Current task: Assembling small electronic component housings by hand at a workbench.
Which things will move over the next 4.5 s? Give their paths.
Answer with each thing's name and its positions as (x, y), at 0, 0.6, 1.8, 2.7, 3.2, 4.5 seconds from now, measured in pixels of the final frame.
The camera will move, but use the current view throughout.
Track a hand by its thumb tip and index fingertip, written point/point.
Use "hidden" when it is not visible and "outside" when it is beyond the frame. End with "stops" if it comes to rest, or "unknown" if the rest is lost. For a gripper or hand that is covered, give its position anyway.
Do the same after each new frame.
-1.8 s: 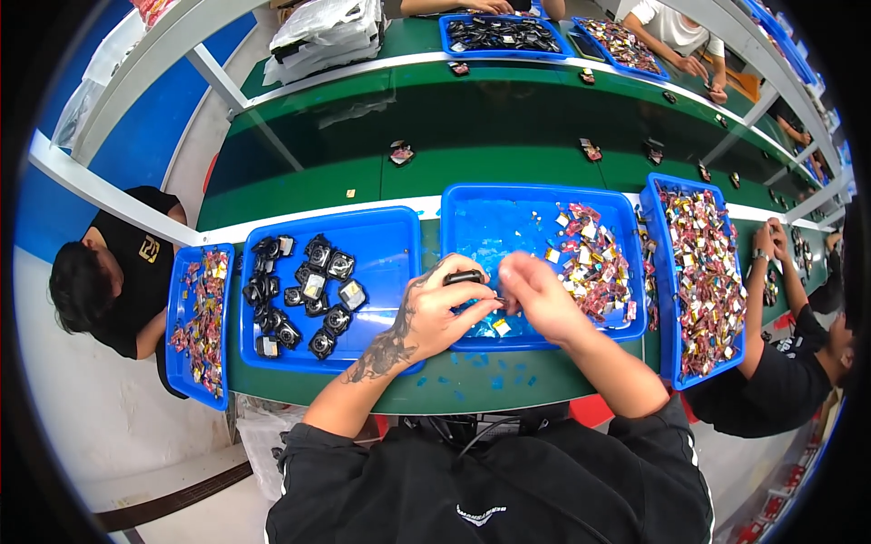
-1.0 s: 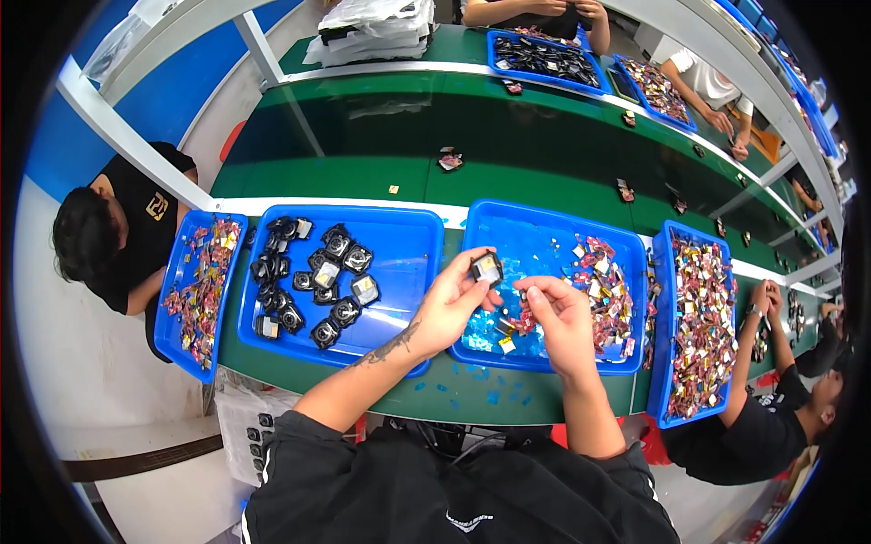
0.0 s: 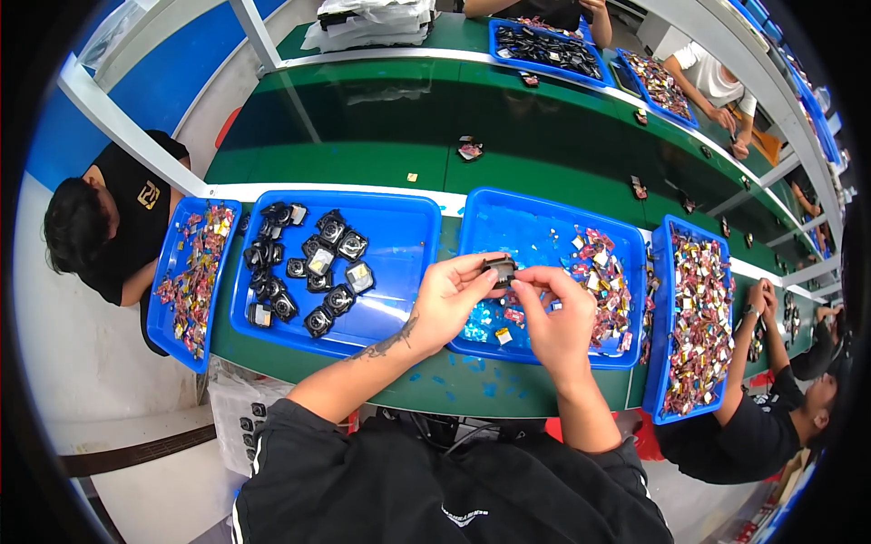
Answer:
black plastic housing: (499, 271) (519, 265) (519, 264) (527, 303) (536, 293) (522, 170)
red circuit board with wired battery: (514, 314) (515, 307) (524, 296) (531, 313) (533, 304) (520, 167)
left hand: (494, 272)/(508, 255) (501, 285)/(516, 260) (497, 287)/(517, 273) (513, 312)/(526, 308) (516, 309)/(527, 276) (371, 292)/(360, 269)
right hand: (516, 286)/(518, 276) (517, 281)/(520, 272) (525, 307)/(532, 289) (535, 322)/(548, 302) (532, 304)/(555, 291) (515, 175)/(534, 151)

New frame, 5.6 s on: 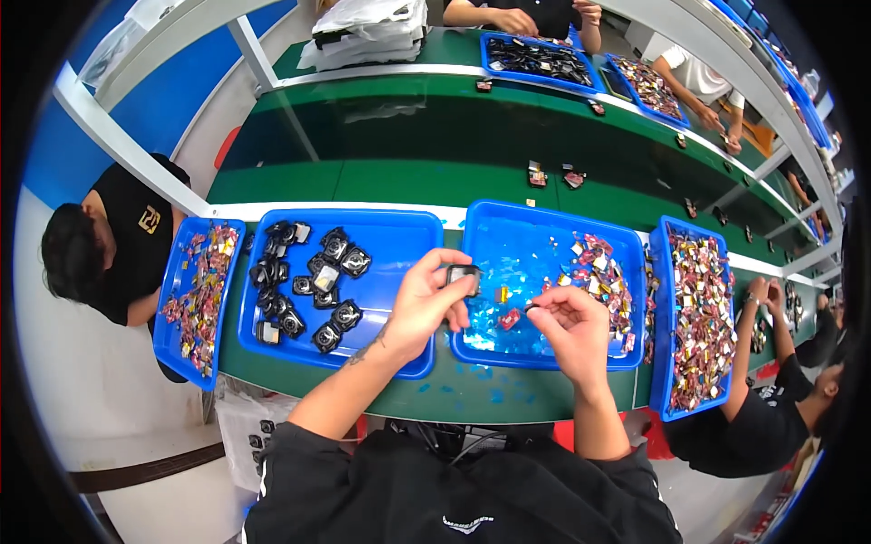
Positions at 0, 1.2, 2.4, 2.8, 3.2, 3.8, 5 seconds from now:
black plastic housing: (463, 279) (483, 288) (486, 281) (485, 281) (490, 287) (489, 278) (492, 289)
red circuit board with wired battery: (509, 318) (517, 315) (495, 299) (492, 299) (496, 303) (510, 302) (490, 302)
left hand: (467, 282)/(462, 270) (510, 323)/(508, 311) (487, 299)/(495, 275) (487, 303)/(497, 278) (485, 307)/(495, 280) (486, 312)/(500, 292) (491, 319)/(497, 291)
right hand: (528, 313)/(534, 306) (519, 306)/(517, 310) (504, 300)/(506, 292) (502, 301)/(502, 296) (503, 302)/(515, 303) (518, 307)/(519, 299) (505, 316)/(510, 312)

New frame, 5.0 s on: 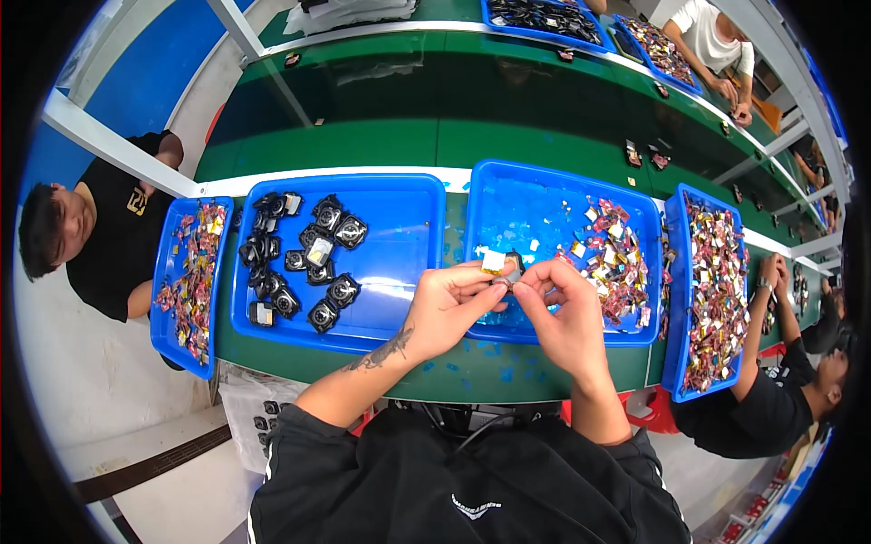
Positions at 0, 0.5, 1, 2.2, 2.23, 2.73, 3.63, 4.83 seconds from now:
black plastic housing: (509, 267) (504, 269) (509, 190) (582, 143) stops
black plastic housing: (318, 250) (318, 250) (318, 250) (483, 258) (481, 255) (469, 254) (494, 269) (491, 280)
red circuit board with wired battery: (505, 279) (504, 278) (506, 194) (635, 161) stops
red circuit board with wired battery: hidden hidden hidden hidden hidden (588, 278) (535, 297) (528, 306)
left hand: (502, 292)/(509, 261) (499, 284)/(494, 232) (430, 249)/(427, 224) (489, 258)/(494, 241) (484, 253)/(490, 234) (472, 253)/(476, 230) (523, 310)/(523, 297) (520, 315)/(519, 305)
right hand: (518, 289)/(524, 285) (519, 280)/(532, 258) (523, 190)/(526, 155) (604, 252)/(608, 248) (592, 257)/(597, 251) (587, 276)/(594, 268) (543, 295)/(544, 290) (537, 309)/(537, 304)

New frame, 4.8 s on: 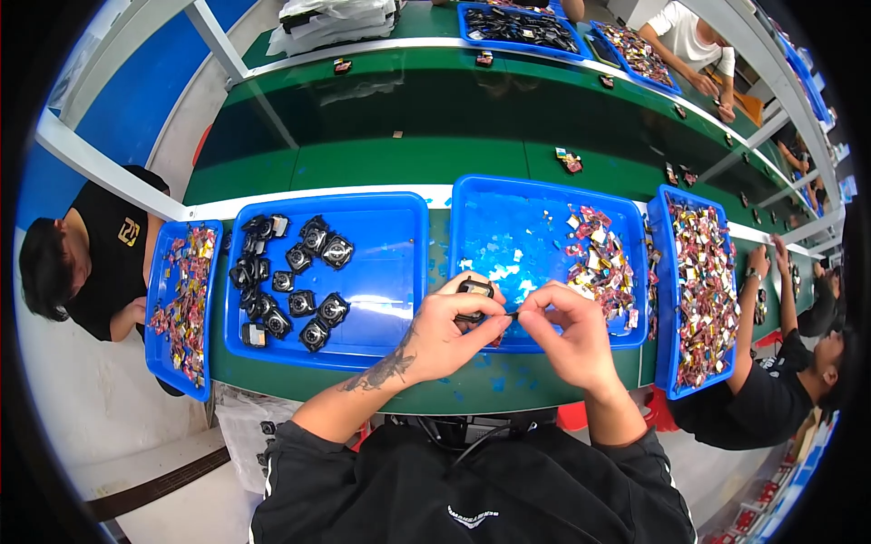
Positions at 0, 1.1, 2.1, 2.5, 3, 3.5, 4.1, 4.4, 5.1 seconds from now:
black plastic housing: (474, 292) (469, 284) (487, 278) (488, 280) (488, 282) (504, 294) (477, 268) (484, 273) (490, 286)
red circuit board with wired battery: (513, 316) (508, 306) (501, 304) (491, 315) (499, 313) (505, 323) (487, 296) (497, 299) (506, 312)
left hand: (506, 324)/(504, 315) (496, 305)/(502, 294) (487, 294)/(497, 253) (487, 301)/(504, 258) (486, 302)/(504, 261) (484, 303)/(507, 270) (469, 275)/(475, 236) (477, 303)/(495, 267) (484, 312)/(496, 293)
right hand: (522, 318)/(522, 313) (517, 288)/(516, 284) (504, 293)/(507, 284) (497, 295)/(498, 285) (494, 297)/(501, 291) (509, 301)/(532, 299) (502, 305)/(509, 286) (516, 298)/(515, 288) (513, 309)/(514, 298)

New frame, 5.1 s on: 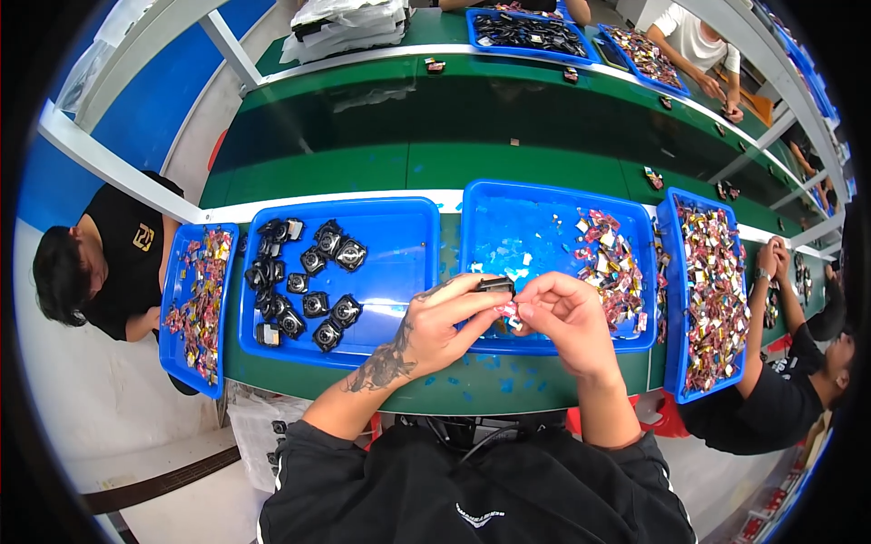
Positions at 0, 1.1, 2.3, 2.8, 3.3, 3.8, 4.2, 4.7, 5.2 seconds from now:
black plastic housing: (495, 287) (502, 291) (602, 170) stops
black plastic housing: (329, 239) (329, 239) (469, 257) (483, 265) (491, 273) (496, 284) (480, 265) (515, 301) (508, 281)
red circuit board with wired battery: (509, 311) (499, 303) (600, 167) stops
red circuit board with wired battery: hidden hidden (592, 237) (547, 268) (523, 299) (515, 323) (522, 323) (513, 320) (519, 316)
left hand: (493, 314)/(505, 295) (498, 307)/(499, 258) (465, 259)/(469, 240) (508, 286)/(518, 264) (516, 306)/(516, 299) (513, 304)/(520, 312) (492, 283)/(491, 255) (511, 316)/(511, 266) (495, 293)/(504, 270)
right hand: (522, 311)/(522, 301) (506, 299)/(526, 262) (601, 245)/(600, 240) (557, 273)/(566, 270) (530, 291)/(534, 285) (527, 302)/(518, 284) (531, 306)/(536, 297) (518, 297)/(519, 288) (530, 298)/(525, 288)

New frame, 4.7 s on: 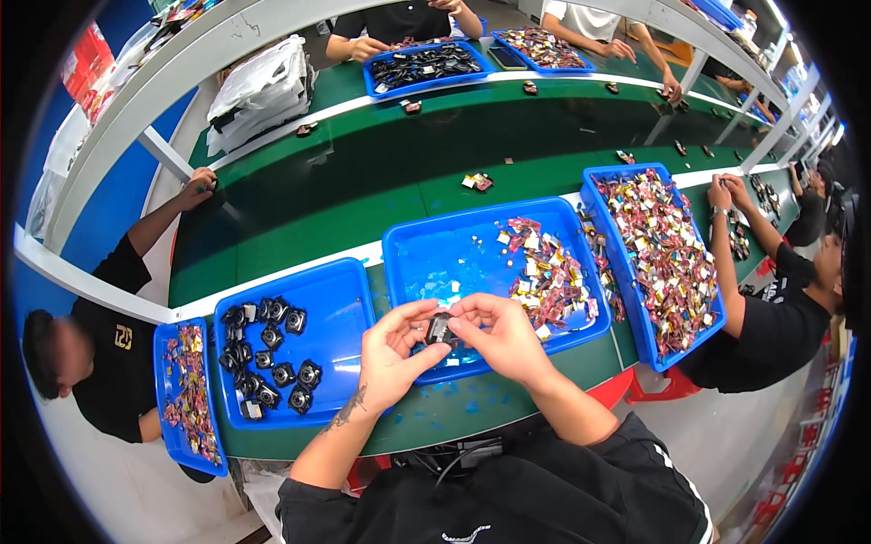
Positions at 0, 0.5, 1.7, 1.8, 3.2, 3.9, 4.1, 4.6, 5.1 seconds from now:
black plastic housing: (441, 330) (429, 314) (428, 321) (428, 321) (418, 324) (439, 336) (436, 336) (443, 341) (442, 334)
left hand: (445, 344)/(433, 299) (429, 326)/(434, 303) (435, 335)/(444, 310) (436, 336)/(445, 312) (433, 348)/(435, 322) (445, 355)/(454, 339) (445, 352)/(452, 338) (442, 350)/(454, 339) (444, 347)/(452, 333)
right hand: (451, 325)/(452, 316) (459, 323)/(453, 315) (446, 329)/(451, 327) (447, 329)/(453, 324) (463, 348)/(464, 339) (465, 331)/(466, 342) (469, 327)/(467, 342) (468, 336)/(466, 335) (462, 343)/(465, 333)

